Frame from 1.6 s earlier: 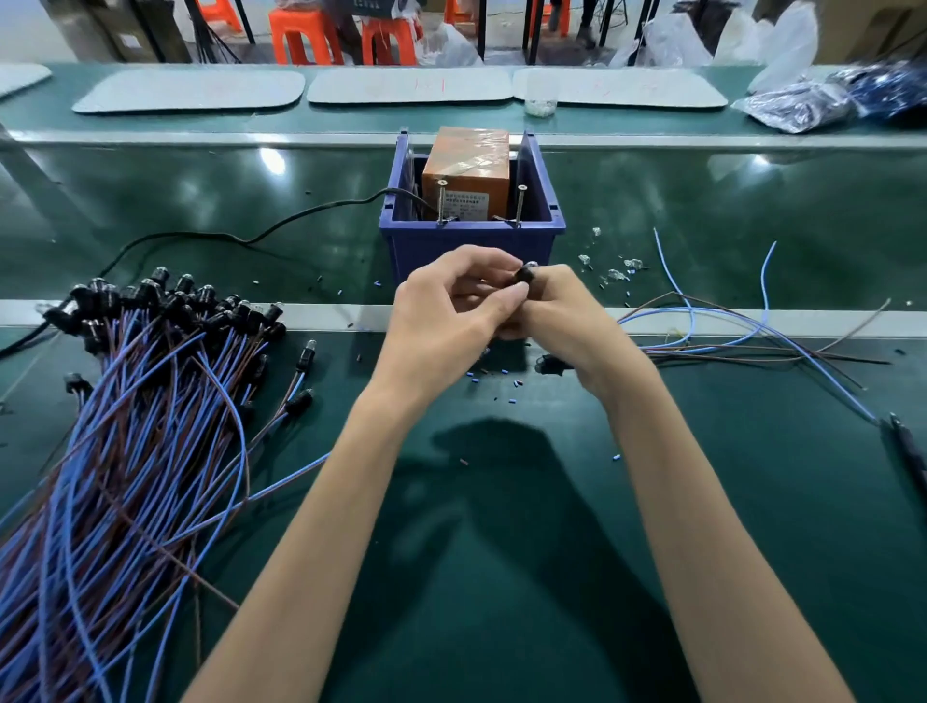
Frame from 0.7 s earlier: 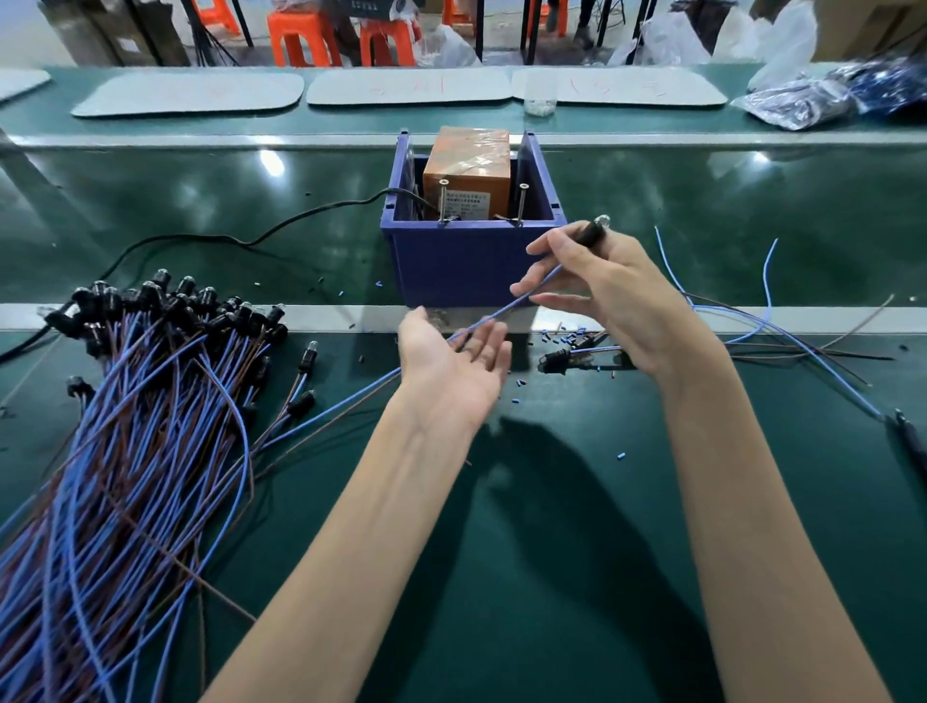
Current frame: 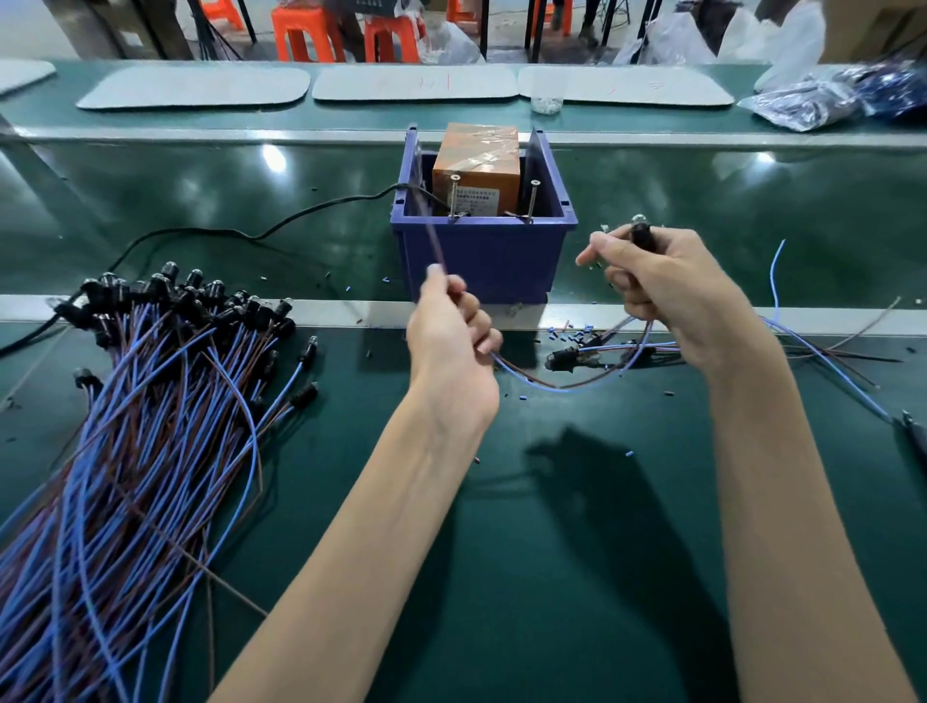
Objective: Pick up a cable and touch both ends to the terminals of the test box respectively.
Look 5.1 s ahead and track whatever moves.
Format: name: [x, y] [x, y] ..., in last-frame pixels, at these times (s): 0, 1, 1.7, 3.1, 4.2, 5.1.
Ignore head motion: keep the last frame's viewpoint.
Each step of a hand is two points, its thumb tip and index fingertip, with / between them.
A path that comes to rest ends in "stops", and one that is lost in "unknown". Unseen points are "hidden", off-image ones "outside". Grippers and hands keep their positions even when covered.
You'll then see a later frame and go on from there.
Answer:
blue and brown cable with bulb socket: [565, 387] [552, 403] [543, 398] [513, 380] stops
left hand: [440, 268]/[460, 288] [477, 255]/[511, 274] [451, 278]/[474, 234] [414, 277]/[431, 245] [417, 278]/[444, 249] [414, 281]/[445, 252]
right hand: [590, 234]/[580, 261] [530, 238]/[518, 261] [559, 240]/[539, 229] [555, 249]/[549, 217] [561, 268]/[544, 221] [559, 273]/[543, 227]

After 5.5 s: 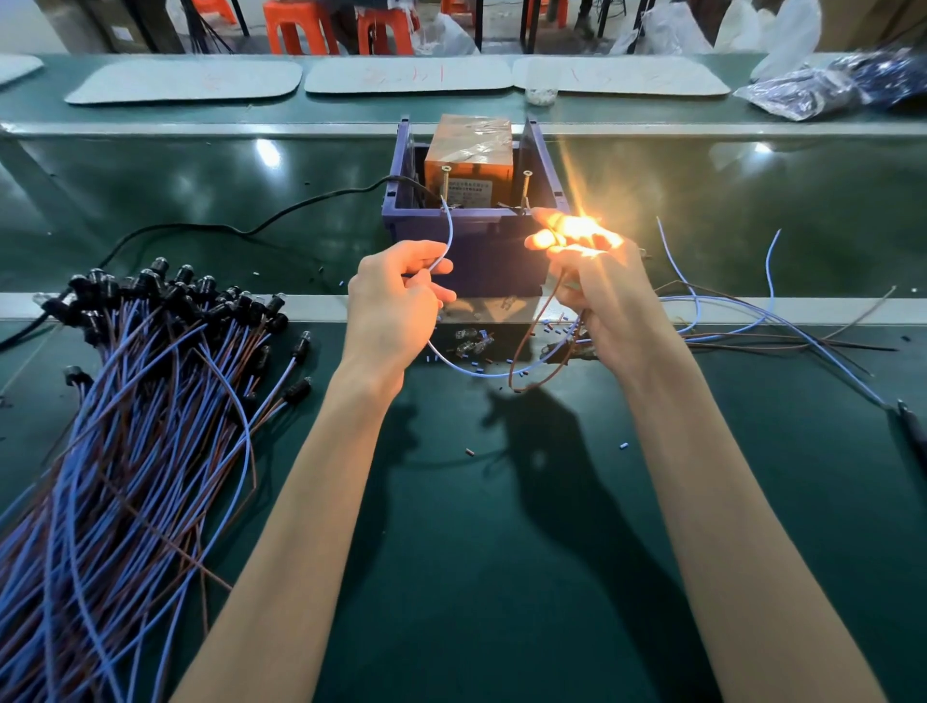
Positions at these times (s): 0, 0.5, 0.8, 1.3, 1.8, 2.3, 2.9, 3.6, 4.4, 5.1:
blue and brown cable with bulb socket: [510, 374] [520, 391] [532, 390] [758, 127] [706, 288] [714, 286] stops
blue and brown cable with bulb socket: hidden hidden hidden hidden [349, 345] [360, 409] [478, 323] [557, 396] [539, 364] [535, 350]
left hand: [410, 275]/[440, 245] [445, 299]/[454, 291] [453, 362]/[459, 369] [347, 362]/[335, 328] [340, 355]/[349, 333] [524, 270]/[521, 255] [391, 310]/[429, 291] [519, 256]/[550, 279] [424, 253]/[447, 237] [409, 265]/[409, 223]
right hand: [554, 268]/[534, 220] [588, 214]/[574, 265] [624, 196]/[617, 235] [662, 189]/[645, 144] [588, 331]/[559, 294] [490, 316]/[471, 301] [572, 198]/[569, 230] [524, 228]/[518, 255] [567, 222]/[558, 203] [576, 243]/[558, 216]

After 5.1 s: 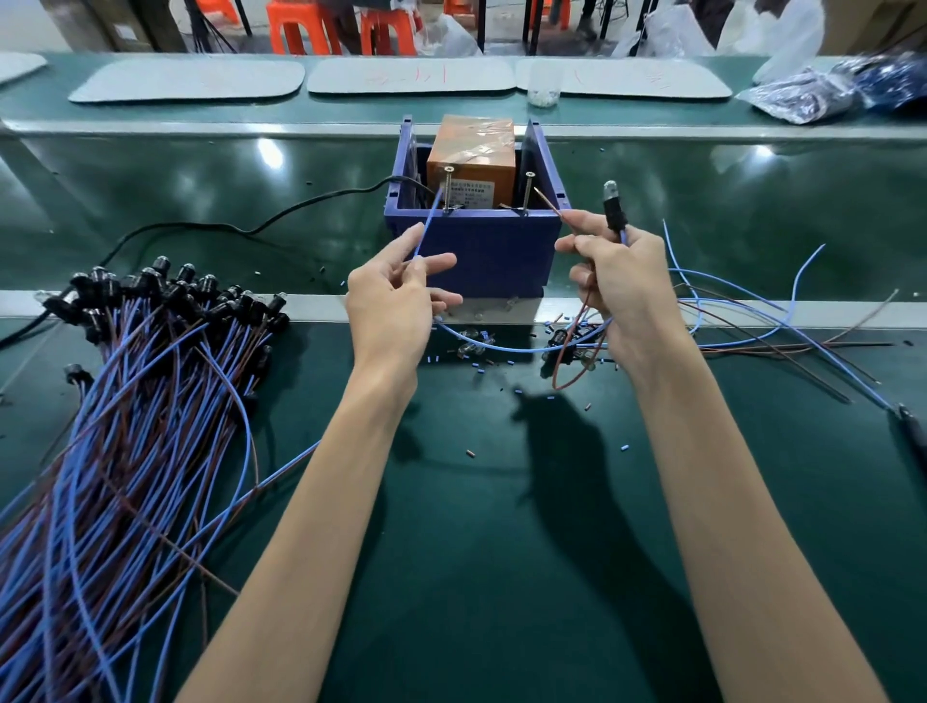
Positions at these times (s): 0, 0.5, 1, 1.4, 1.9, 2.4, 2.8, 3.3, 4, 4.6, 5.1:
blue and brown cable with bulb socket: [536, 351] [536, 351] [538, 351] [538, 351] [541, 355] [509, 343] [782, 71] [705, 303] [722, 314] stops
blue and brown cable with bulb socket: [246, 500] [246, 500] [246, 500] [246, 500] [246, 500] [246, 500] [305, 466] [370, 405] [452, 312] [540, 398] [541, 406]
left hand: [411, 265]/[411, 223] [409, 260]/[419, 234] [407, 267]/[425, 235] [405, 266]/[423, 234] [411, 267]/[430, 236] [392, 392]/[376, 373] [382, 430]/[372, 411] [442, 358]/[437, 345] [406, 291]/[462, 300] [494, 251]/[534, 283] [513, 261]/[553, 294]
right hand: [578, 244]/[559, 217] [575, 241]/[555, 215] [574, 243]/[557, 223] [571, 242]/[557, 231] [574, 241]/[557, 231] [623, 181]/[593, 202] [713, 157]/[703, 89] [606, 323]/[584, 301] [578, 188]/[563, 203] [540, 221]/[534, 257] [532, 240]/[535, 251]

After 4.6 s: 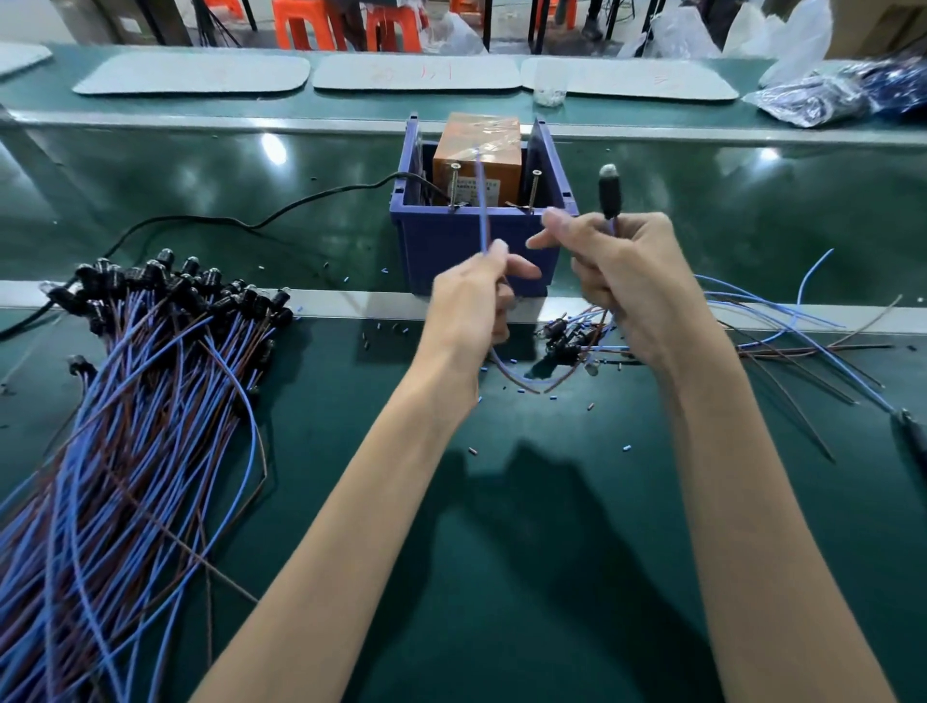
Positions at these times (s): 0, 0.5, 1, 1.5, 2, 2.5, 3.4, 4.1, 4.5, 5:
blue and brown cable with bulb socket: [540, 390] [540, 399] [536, 350] [536, 340] [533, 342] [536, 342] [535, 338] [535, 340] [534, 344] [516, 308]
left hand: [496, 245]/[535, 277] [515, 256]/[555, 289] [415, 258]/[435, 231] [410, 255]/[418, 221] [406, 262]/[419, 230] [409, 260]/[430, 233] [399, 275]/[437, 242] [397, 279]/[439, 243] [408, 271]/[442, 250] [389, 297]/[375, 292]
right hand: [543, 215]/[536, 251] [534, 234]/[537, 246] [574, 240]/[553, 236] [592, 249]/[569, 225] [584, 246]/[564, 224] [579, 242]/[557, 225] [579, 247]/[554, 233] [579, 246]/[596, 243] [583, 246]/[557, 239] [627, 184]/[604, 237]

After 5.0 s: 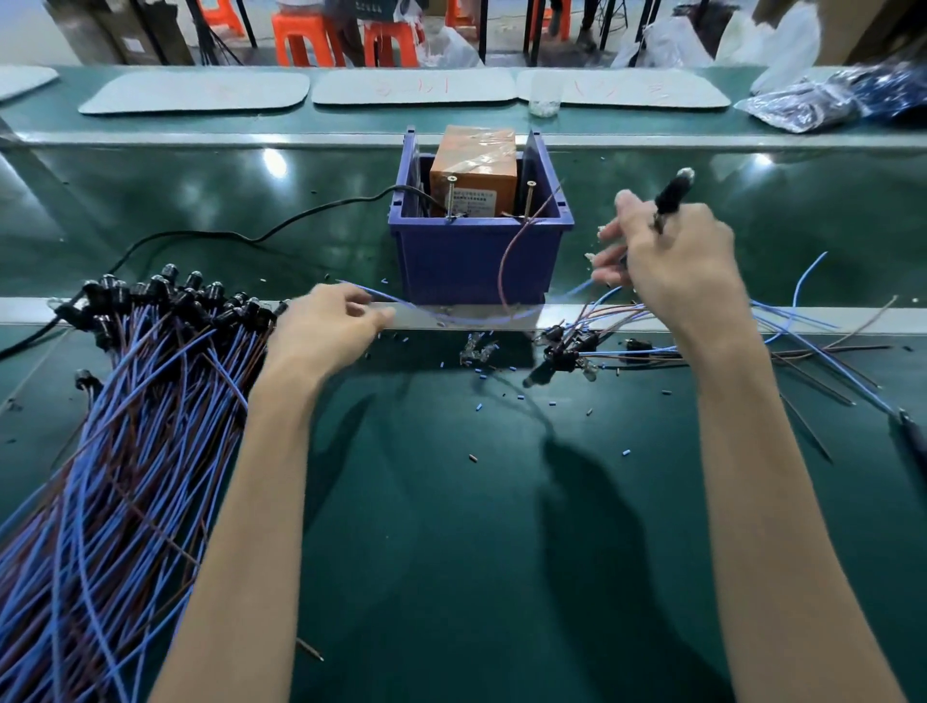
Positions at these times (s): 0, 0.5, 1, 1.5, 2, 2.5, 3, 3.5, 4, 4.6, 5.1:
blue and brown cable with bulb socket: [514, 316] [692, 141] [705, 348] hidden hidden hidden hidden hidden hidden hidden hidden
blue and brown cable with bulb socket: hidden hidden hidden hidden [291, 361] [470, 294] [532, 344] [595, 381] [547, 364] [539, 373] [527, 359]
left hand: [390, 308]/[377, 302] [308, 344]/[301, 303] [282, 354]/[292, 315] [302, 328]/[263, 304] [362, 288]/[349, 267] [495, 244]/[543, 269] [412, 272]/[449, 261] [528, 290]/[550, 319] [451, 253]/[477, 291] [417, 255]/[450, 293] [412, 261]/[423, 226]
right hand: [619, 194]/[598, 246] [627, 203]/[625, 170] [563, 309]/[570, 289] [534, 299]/[540, 290] [511, 300]/[509, 289] [550, 207]/[527, 224] [604, 167]/[565, 237] [706, 116]/[619, 179] [564, 206]/[531, 270] [563, 217]/[548, 245] [575, 257]/[564, 236]

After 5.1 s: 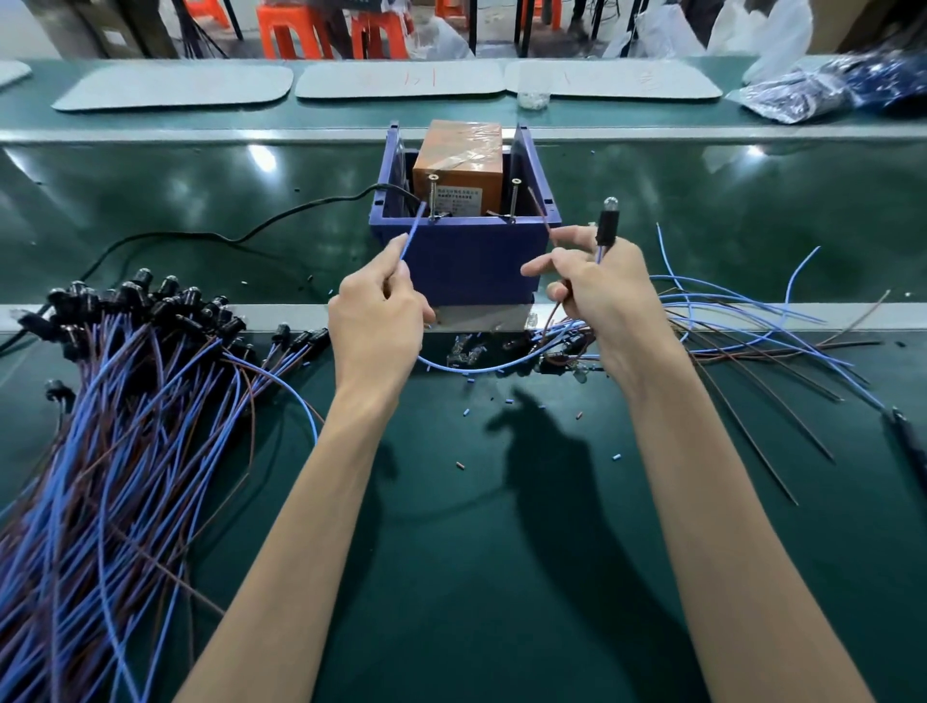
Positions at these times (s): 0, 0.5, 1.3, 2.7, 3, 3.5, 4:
blue and brown cable with bulb socket: [514, 362] [512, 359] [518, 367] [519, 368] [518, 367] [510, 381] [791, 67]
left hand: [394, 264]/[405, 227] [383, 265]/[395, 240] [395, 275]/[410, 245] [394, 279]/[416, 247] [393, 279]/[416, 247] [406, 326]/[413, 332] [331, 365]/[290, 381]
right hand: [562, 257]/[551, 235] [571, 245]/[553, 234] [563, 245]/[545, 219] [568, 249]/[550, 229] [568, 249]/[550, 230] [586, 197]/[546, 279] [683, 123]/[687, 53]

